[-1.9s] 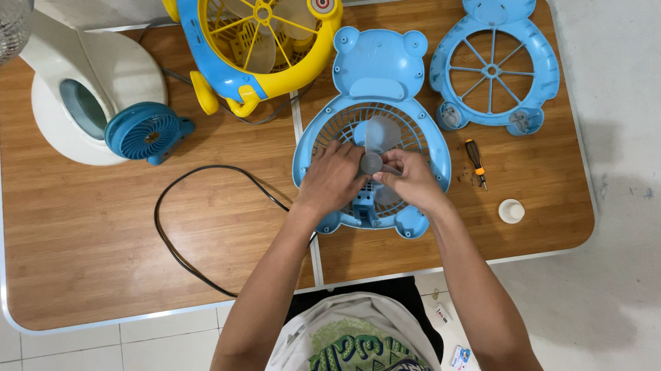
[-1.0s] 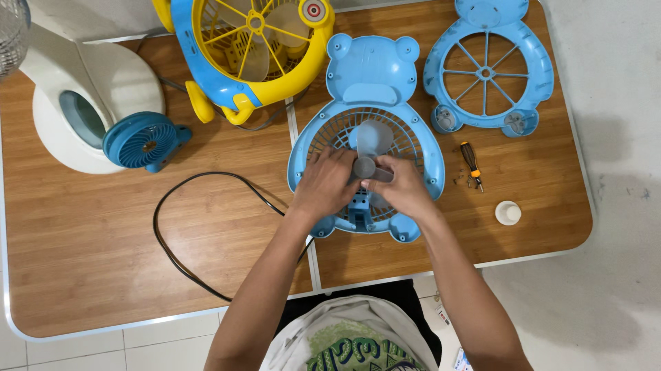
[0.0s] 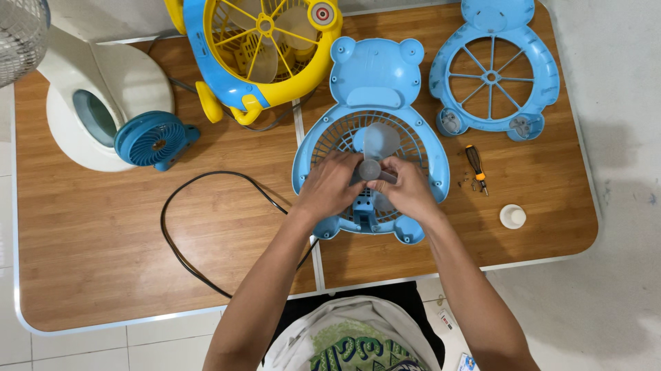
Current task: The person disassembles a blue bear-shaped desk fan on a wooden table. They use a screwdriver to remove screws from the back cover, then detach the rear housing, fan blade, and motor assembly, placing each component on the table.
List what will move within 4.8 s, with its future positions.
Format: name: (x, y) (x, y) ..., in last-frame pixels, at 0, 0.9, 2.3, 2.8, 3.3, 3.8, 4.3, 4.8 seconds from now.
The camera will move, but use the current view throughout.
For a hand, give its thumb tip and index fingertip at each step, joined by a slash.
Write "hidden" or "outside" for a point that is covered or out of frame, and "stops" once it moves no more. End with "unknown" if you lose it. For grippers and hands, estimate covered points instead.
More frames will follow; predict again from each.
translucent three-blade fan propeller: (370, 170) (373, 167) (202, 173) (190, 195) (192, 185) (215, 171) (220, 169) (220, 169)
black power cord: (162, 216) (162, 216) (162, 216) (163, 233) (154, 257) (168, 263) stops
left hand: (363, 184)/(362, 163) (373, 170)/(372, 169) (202, 189)/(177, 175) (187, 207)/(167, 189) (188, 200)/(171, 179) (212, 185)/(196, 177) (238, 172)/(227, 152) (320, 167)/(310, 131)
right hand: (366, 184)/(371, 171) (378, 181)/(378, 163) (224, 177)/(233, 151) (228, 179)/(217, 166) (232, 212)/(228, 207) (238, 195)/(239, 151) (242, 175)/(235, 152) (413, 171)/(424, 131)

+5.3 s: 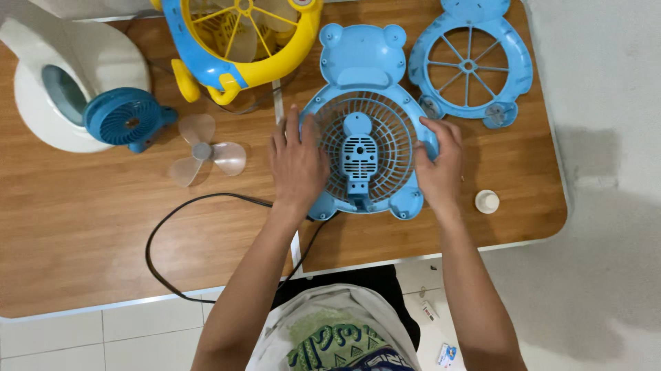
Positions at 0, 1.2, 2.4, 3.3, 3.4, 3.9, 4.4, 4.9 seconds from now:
black and orange screwdriver: (455, 155) (455, 155) (447, 149) (413, 128) (399, 135) (384, 147) stops
left hand: (317, 152)/(308, 117) (350, 187)/(363, 135) (423, 154)/(435, 134) (371, 130)/(382, 105) (359, 137)/(372, 111) (354, 158)/(363, 126) (355, 174)/(361, 139) (355, 174)/(362, 141)
right hand: (419, 143)/(422, 119) (373, 186)/(371, 128) (449, 149)/(461, 137) (412, 133)/(428, 114) (398, 140)/(409, 124) (382, 150)/(391, 133) (381, 157)/(383, 140) (384, 156)/(384, 136)

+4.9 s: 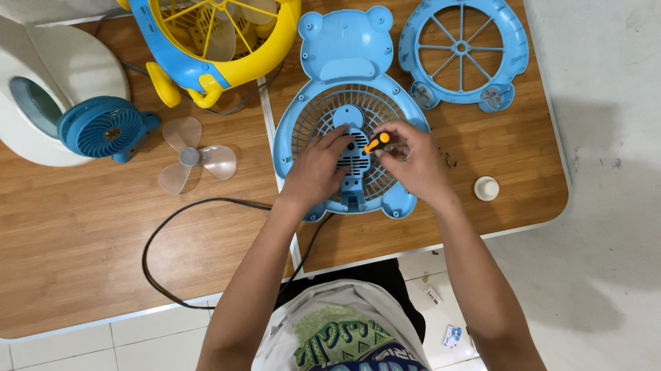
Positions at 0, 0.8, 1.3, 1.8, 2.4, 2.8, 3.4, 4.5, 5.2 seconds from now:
left hand: (347, 172)/(352, 138) (343, 175)/(350, 141) (343, 172)/(353, 138) (332, 167)/(358, 133) (367, 152)/(390, 139) (386, 152)/(382, 140) (383, 157)/(391, 138) (395, 155)/(381, 137) (390, 155)/(390, 138)
right hand: (375, 152)/(374, 132) (383, 155)/(381, 136) (378, 156)/(374, 140) (378, 155)/(376, 138) (380, 154)/(383, 143) (379, 158)/(381, 147) (381, 155)/(381, 138) (378, 157)/(389, 137) (375, 155)/(391, 138)

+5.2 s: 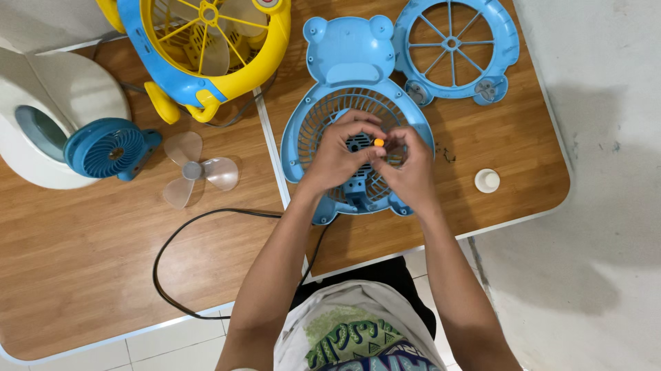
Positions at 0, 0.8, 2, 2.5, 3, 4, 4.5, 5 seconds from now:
black and orange screwdriver: (378, 144) (374, 142) (371, 141) (370, 136) (377, 135) (365, 138) (363, 134) (368, 133)
left hand: (384, 155)/(383, 138) (380, 153)/(379, 138) (381, 151)/(368, 135) (376, 144)/(385, 130) (378, 141)/(382, 125) (367, 150)/(367, 131) (357, 137)/(370, 122) (362, 133)/(368, 120)
right hand: (370, 156)/(384, 138) (374, 158)/(384, 132) (369, 157)/(380, 136) (375, 150)/(377, 129) (371, 148)/(374, 128) (364, 152)/(366, 130) (365, 147)/(363, 130) (361, 145)/(368, 130)

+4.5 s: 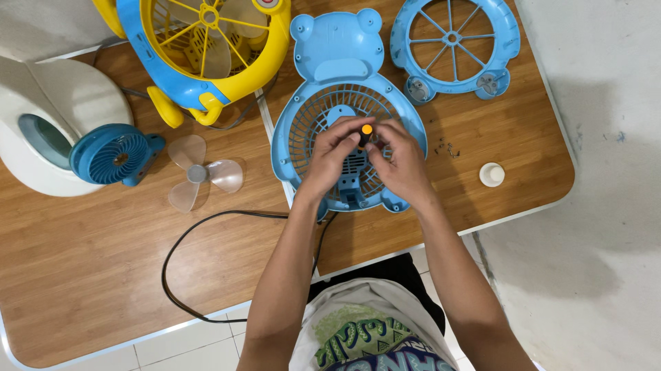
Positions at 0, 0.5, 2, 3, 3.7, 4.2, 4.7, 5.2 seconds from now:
black and orange screwdriver: (366, 134) (371, 132) (369, 133) (369, 138) (360, 130) (350, 119) (414, 105) (475, 120)
long metal screw: hidden hidden hidden hidden hidden hidden (440, 124) (485, 126)
left hand: (360, 136)/(372, 121) (364, 133)/(370, 119) (366, 148)/(376, 124) (373, 147)/(368, 129) (366, 140)/(361, 122) (359, 127)/(349, 108) (419, 114)/(419, 94) (463, 133)/(476, 112)
right hand: (368, 147)/(366, 130) (365, 145)/(370, 130) (370, 148)/(368, 130) (375, 144)/(370, 126) (366, 156)/(365, 134) (363, 145)/(369, 135) (437, 134)/(443, 114) (480, 127)/(480, 116)

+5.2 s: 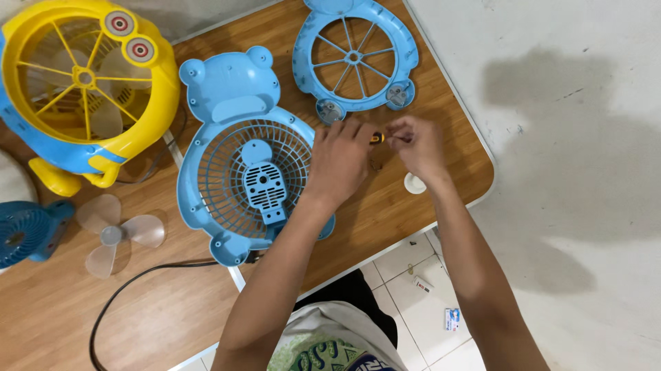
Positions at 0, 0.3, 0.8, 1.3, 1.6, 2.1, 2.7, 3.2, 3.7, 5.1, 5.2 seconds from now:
black and orange screwdriver: (374, 138) (374, 142) (366, 137) (312, 137) (235, 155) (236, 176) (245, 185) (246, 186) (242, 190) (241, 183) (241, 183)
long metal screw: (396, 138) (392, 138) (387, 139) (382, 142) stops
left hand: (367, 152)/(373, 131) (358, 156)/(370, 135) (349, 156)/(363, 131) (306, 148)/(310, 125) (244, 164)/(231, 138) (238, 186)/(229, 167) (239, 198)/(237, 178) (239, 196)/(232, 172) (252, 194)/(228, 185) (237, 194)/(233, 173) (242, 194)/(232, 177)
right hand: (392, 139)/(388, 129) (388, 141)/(383, 132) (389, 141)/(388, 129) (376, 123)/(374, 117) (290, 159)/(285, 147) (259, 189)/(244, 170) (258, 204)/(250, 169) (254, 192)/(243, 176) (251, 196)/(245, 182) (251, 194)/(237, 178) (249, 195)/(241, 174)

